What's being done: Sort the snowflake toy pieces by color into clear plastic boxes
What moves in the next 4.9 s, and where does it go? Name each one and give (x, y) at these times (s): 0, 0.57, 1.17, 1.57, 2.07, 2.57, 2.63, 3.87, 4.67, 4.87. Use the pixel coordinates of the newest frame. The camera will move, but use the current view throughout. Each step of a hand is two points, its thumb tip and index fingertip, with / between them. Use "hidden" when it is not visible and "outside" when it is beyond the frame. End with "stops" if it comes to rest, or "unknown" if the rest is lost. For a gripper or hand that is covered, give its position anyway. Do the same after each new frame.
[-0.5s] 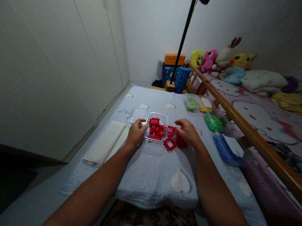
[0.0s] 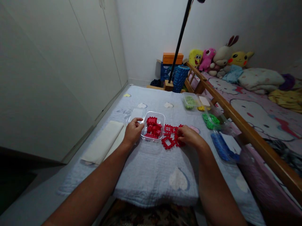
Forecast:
red toothed ring piece: (179, 135) (178, 135) (160, 120) (157, 123) hidden hidden hidden hidden hidden hidden
right hand: (181, 140)/(179, 139) (178, 135)/(181, 133) (163, 119)/(164, 120) (162, 117)/(161, 115) (172, 120)/(169, 120) (174, 135)/(170, 128) (175, 135)/(171, 128) (154, 132)/(153, 132) (173, 141)/(173, 141) (173, 143)/(173, 142)

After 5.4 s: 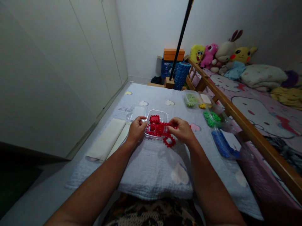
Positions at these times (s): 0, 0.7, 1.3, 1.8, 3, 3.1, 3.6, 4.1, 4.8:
red square frame piece: (169, 141) (169, 141) (169, 141) (177, 135) (154, 130) stops
red narrow toy piece: hidden hidden hidden hidden (180, 134) (179, 134) (177, 133) (163, 122) hidden
right hand: (169, 128)/(169, 128) (169, 121)/(167, 121) (171, 138)/(173, 136) (178, 132)/(177, 132) (182, 132)/(181, 134) (181, 137)/(181, 138) (178, 130)/(176, 130) (164, 122)/(161, 120) (181, 131)/(180, 132)

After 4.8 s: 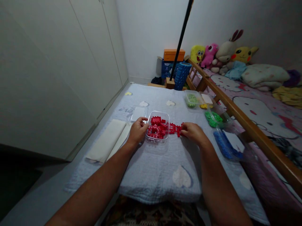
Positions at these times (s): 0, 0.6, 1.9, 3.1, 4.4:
right hand: (183, 131)/(182, 132) (183, 133)/(184, 134) (168, 120)/(168, 122) (168, 123)/(166, 121) (176, 134)/(175, 135)

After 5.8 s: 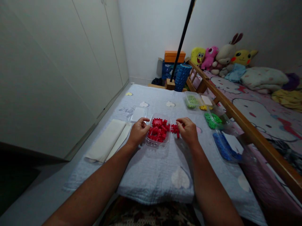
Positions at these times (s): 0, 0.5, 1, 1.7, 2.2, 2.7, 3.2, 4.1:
red notched toy piece: (177, 132) (179, 130) (180, 129) (166, 126) hidden hidden hidden hidden
small red square frame piece: hidden hidden hidden hidden hidden (178, 130) (180, 132) (176, 137)
right hand: (177, 122)/(175, 123) (182, 132)/(181, 134) (187, 133)/(185, 134) (169, 126)/(168, 127) (171, 123)/(169, 124) (177, 133)/(178, 134) (182, 137)/(180, 136) (174, 131)/(174, 131)

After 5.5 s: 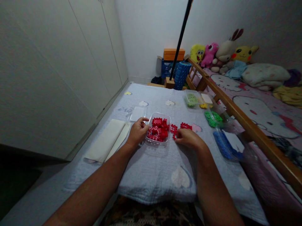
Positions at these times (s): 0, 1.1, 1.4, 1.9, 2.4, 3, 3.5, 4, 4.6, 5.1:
small red square frame piece: (176, 136) (161, 124) hidden hidden hidden hidden hidden hidden hidden hidden
red window grid piece: (174, 128) hidden hidden (174, 128) (175, 123) (176, 124) (162, 122) (161, 123) stops
right hand: (178, 141)/(179, 140) (161, 124)/(161, 123) (170, 121)/(168, 121) (175, 133)/(174, 133) (179, 127)/(176, 128) (181, 122)/(179, 123) (167, 119)/(163, 121) (166, 124)/(163, 124) (186, 122)/(183, 119) (190, 132)/(187, 125)

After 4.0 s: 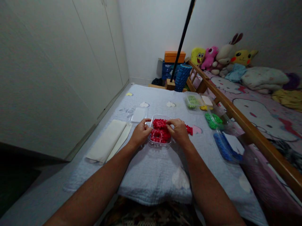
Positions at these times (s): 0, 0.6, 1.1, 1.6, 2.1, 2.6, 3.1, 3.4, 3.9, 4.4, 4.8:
red flat toothed tile: (190, 131) (189, 130) (189, 129) (167, 129) (165, 131) hidden hidden hidden hidden hidden hidden
small red snowflake piece: (186, 127) (186, 127) (186, 127) hidden hidden hidden (184, 127) (183, 127) (180, 127) (181, 128) (168, 128)
right hand: (167, 125)/(164, 125) (186, 124)/(184, 120) (190, 133)/(187, 126) (169, 133)/(166, 123) (163, 130)/(165, 129) (167, 122)/(168, 126) (183, 130)/(182, 127) (184, 130)/(182, 129) (181, 130)/(180, 130) (181, 124)/(179, 123) (170, 125)/(171, 125)

